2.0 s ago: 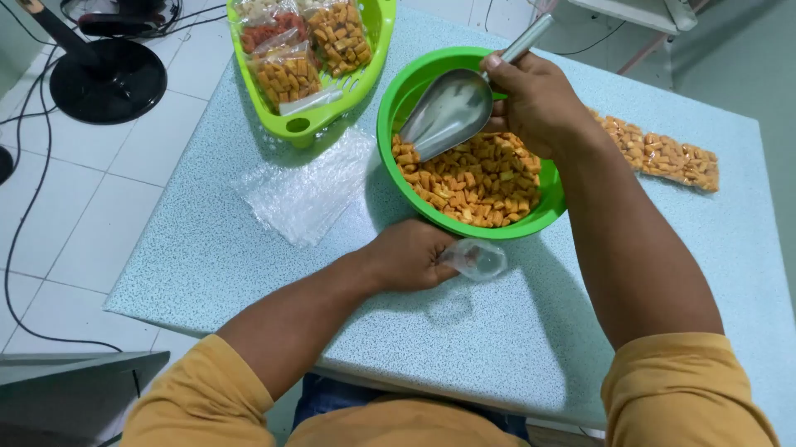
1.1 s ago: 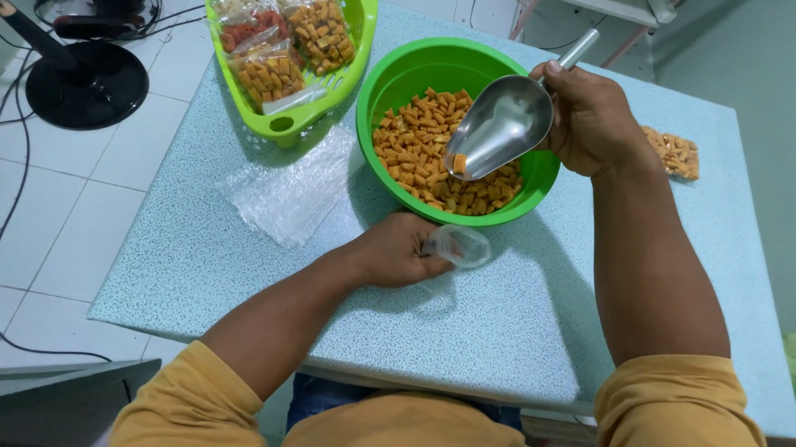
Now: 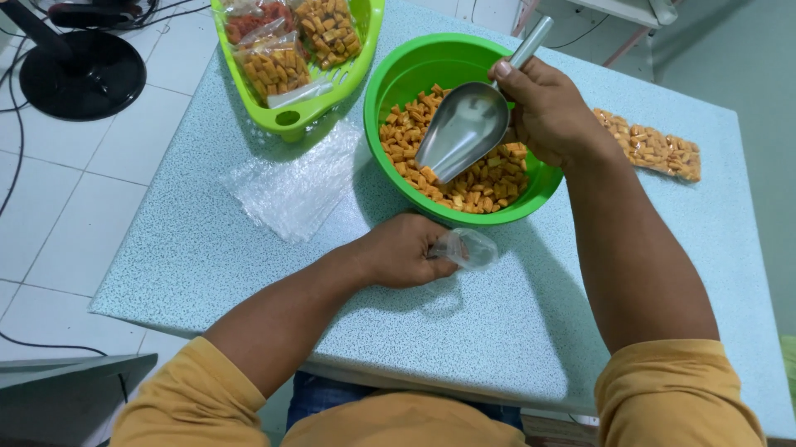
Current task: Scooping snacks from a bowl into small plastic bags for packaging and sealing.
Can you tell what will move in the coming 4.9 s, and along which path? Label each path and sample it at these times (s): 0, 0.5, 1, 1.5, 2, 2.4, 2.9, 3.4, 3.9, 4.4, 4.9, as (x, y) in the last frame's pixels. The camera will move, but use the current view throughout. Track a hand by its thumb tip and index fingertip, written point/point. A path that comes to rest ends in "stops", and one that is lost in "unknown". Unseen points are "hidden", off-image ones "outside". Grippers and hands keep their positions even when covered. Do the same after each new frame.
metal scoop: (468, 125) (470, 129) (483, 141) (537, 155) (485, 118) (451, 142) (480, 138) (537, 159) (479, 108) (445, 106) (443, 109)
left hand: (452, 272)/(450, 269) (451, 270)/(440, 272) (450, 266)/(433, 272) (463, 271)/(463, 271) (462, 272)/(461, 272) (461, 262)/(459, 265) (461, 266)/(462, 264) (461, 268)/(462, 268) (459, 262)/(456, 267) (449, 257)/(453, 258) (452, 257)/(449, 262)
right hand: (499, 67)/(495, 77) (498, 72)/(490, 86) (504, 83)/(495, 97) (576, 80)/(559, 88) (530, 59)/(523, 69) (473, 83)/(469, 93) (504, 81)/(499, 92) (587, 85)/(568, 79) (526, 52)/(517, 61) (470, 50)/(461, 60) (466, 56)/(459, 67)

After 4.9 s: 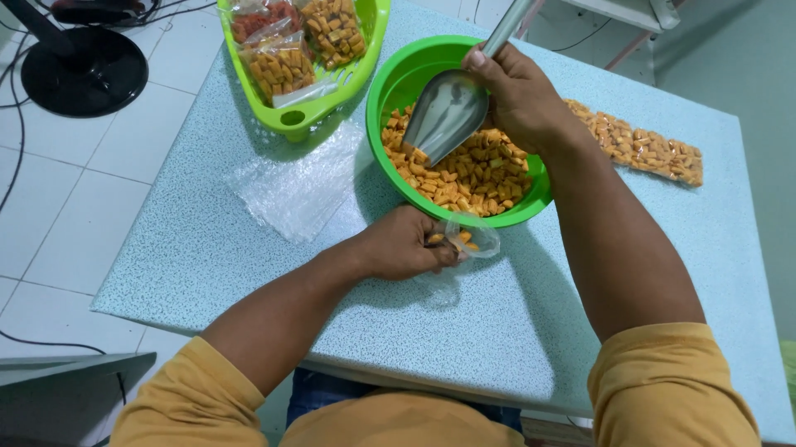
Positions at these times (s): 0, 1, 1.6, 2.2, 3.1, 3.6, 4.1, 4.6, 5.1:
metal scoop: (449, 110) (441, 127) (457, 128) (532, 121) (479, 112) (481, 122) (480, 124) (483, 133) (488, 130)
right hand: (473, 58)/(466, 69) (461, 73)/(452, 87) (474, 74)/(466, 88) (577, 62)/(556, 84) (513, 61)/(507, 70) (507, 71)/(499, 85) (507, 77)/(493, 95) stops

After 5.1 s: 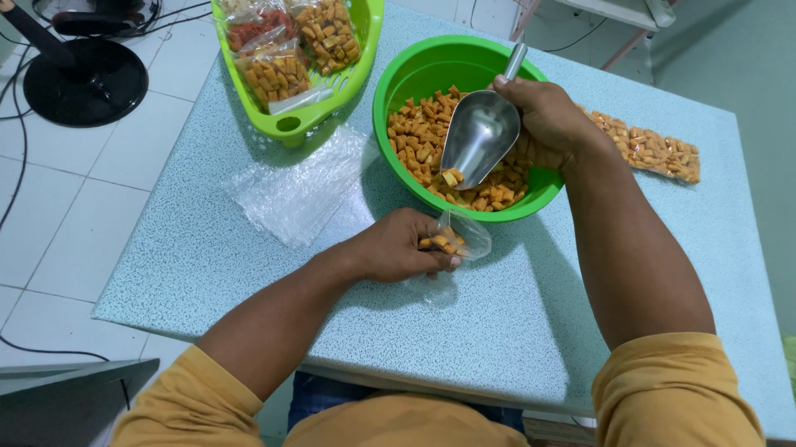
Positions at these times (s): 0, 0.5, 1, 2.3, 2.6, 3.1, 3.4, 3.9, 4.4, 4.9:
metal scoop: (481, 132) (522, 153) (485, 121) (482, 134) (485, 137) (493, 134) (516, 149) (475, 111) (472, 132) (470, 140)
right hand: (496, 81)/(489, 98) (553, 84)/(538, 86) (519, 68)/(516, 82) (499, 82)/(492, 92) (499, 83)/(492, 95) (507, 80)/(498, 96) (553, 77)/(536, 75) (515, 61)/(506, 71) (496, 76)/(490, 87) (486, 87)/(481, 97)

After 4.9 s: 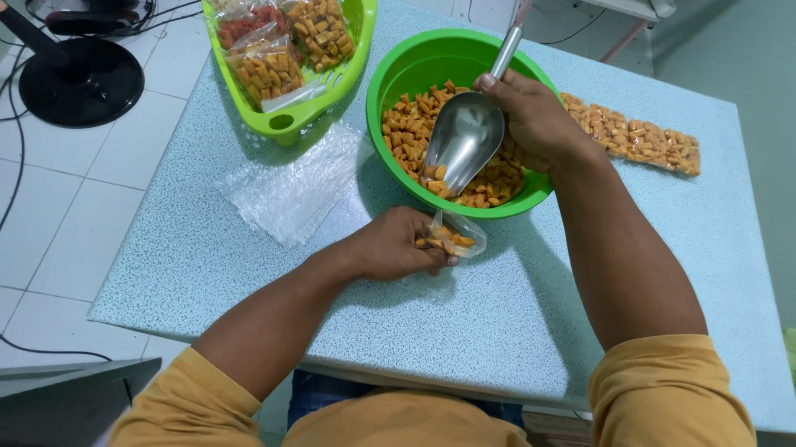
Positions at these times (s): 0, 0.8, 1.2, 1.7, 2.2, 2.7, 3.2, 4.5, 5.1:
metal scoop: (466, 135) (519, 136) (506, 127) (480, 133) (470, 141) (482, 141) (505, 154) (491, 129) (485, 135)
left hand: (451, 263)/(441, 270) (456, 264)/(455, 262) (455, 266)/(455, 260) (453, 266)/(449, 266) (453, 267)/(449, 265) (454, 268)/(451, 266) (454, 267)/(457, 263) (452, 269)/(451, 268) (453, 270)/(449, 270)
right hand: (481, 82)/(477, 91) (556, 69)/(541, 73) (545, 64)/(540, 69) (502, 76)/(500, 81) (484, 84)/(479, 92) (495, 83)/(491, 95) (538, 84)/(523, 84) (523, 75)/(517, 76) (505, 81)/(501, 82)

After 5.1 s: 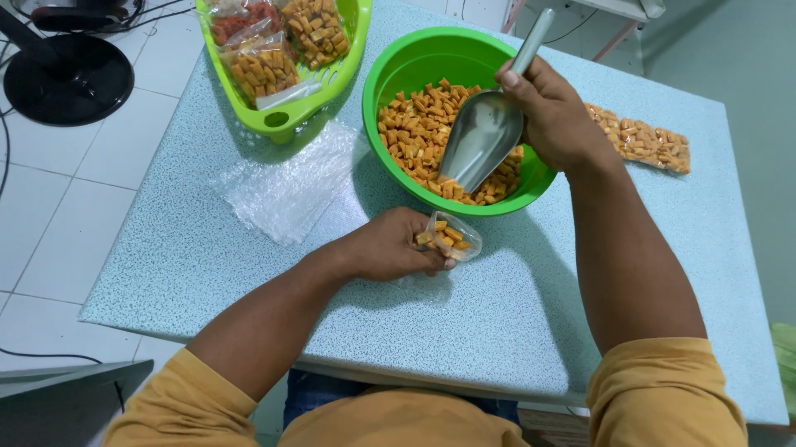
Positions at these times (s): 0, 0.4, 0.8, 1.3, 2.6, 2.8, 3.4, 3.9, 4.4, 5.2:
metal scoop: (483, 134) (478, 136) (471, 139) (461, 116) (511, 141) (505, 160) (463, 130) (478, 125) (513, 124) (492, 102)
right hand: (504, 80)/(499, 81) (492, 80)/(486, 89) (484, 81)/(478, 90) (488, 63)/(482, 76) (541, 74)/(530, 76) (539, 94)/(527, 85) (489, 76)/(475, 94) (502, 69)/(490, 86) (543, 59)/(527, 75) (534, 46)/(524, 59)

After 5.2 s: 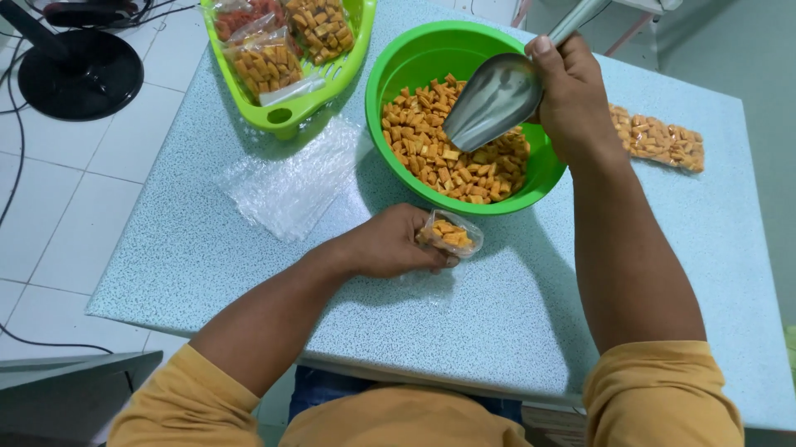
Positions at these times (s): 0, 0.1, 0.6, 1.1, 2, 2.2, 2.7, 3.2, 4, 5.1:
metal scoop: (498, 97) (496, 88) (504, 92) (490, 116) (478, 139) (475, 141) (470, 115) (470, 133) (513, 139) (519, 150)
right hand: (541, 39)/(531, 53) (542, 33)/(533, 46) (540, 36)/(535, 55) (509, 57)/(498, 76) (485, 82)/(476, 100) (482, 84)/(474, 97) (496, 57)/(485, 75) (482, 76)/(472, 95) (560, 69)/(539, 73) (534, 234)/(535, 220)

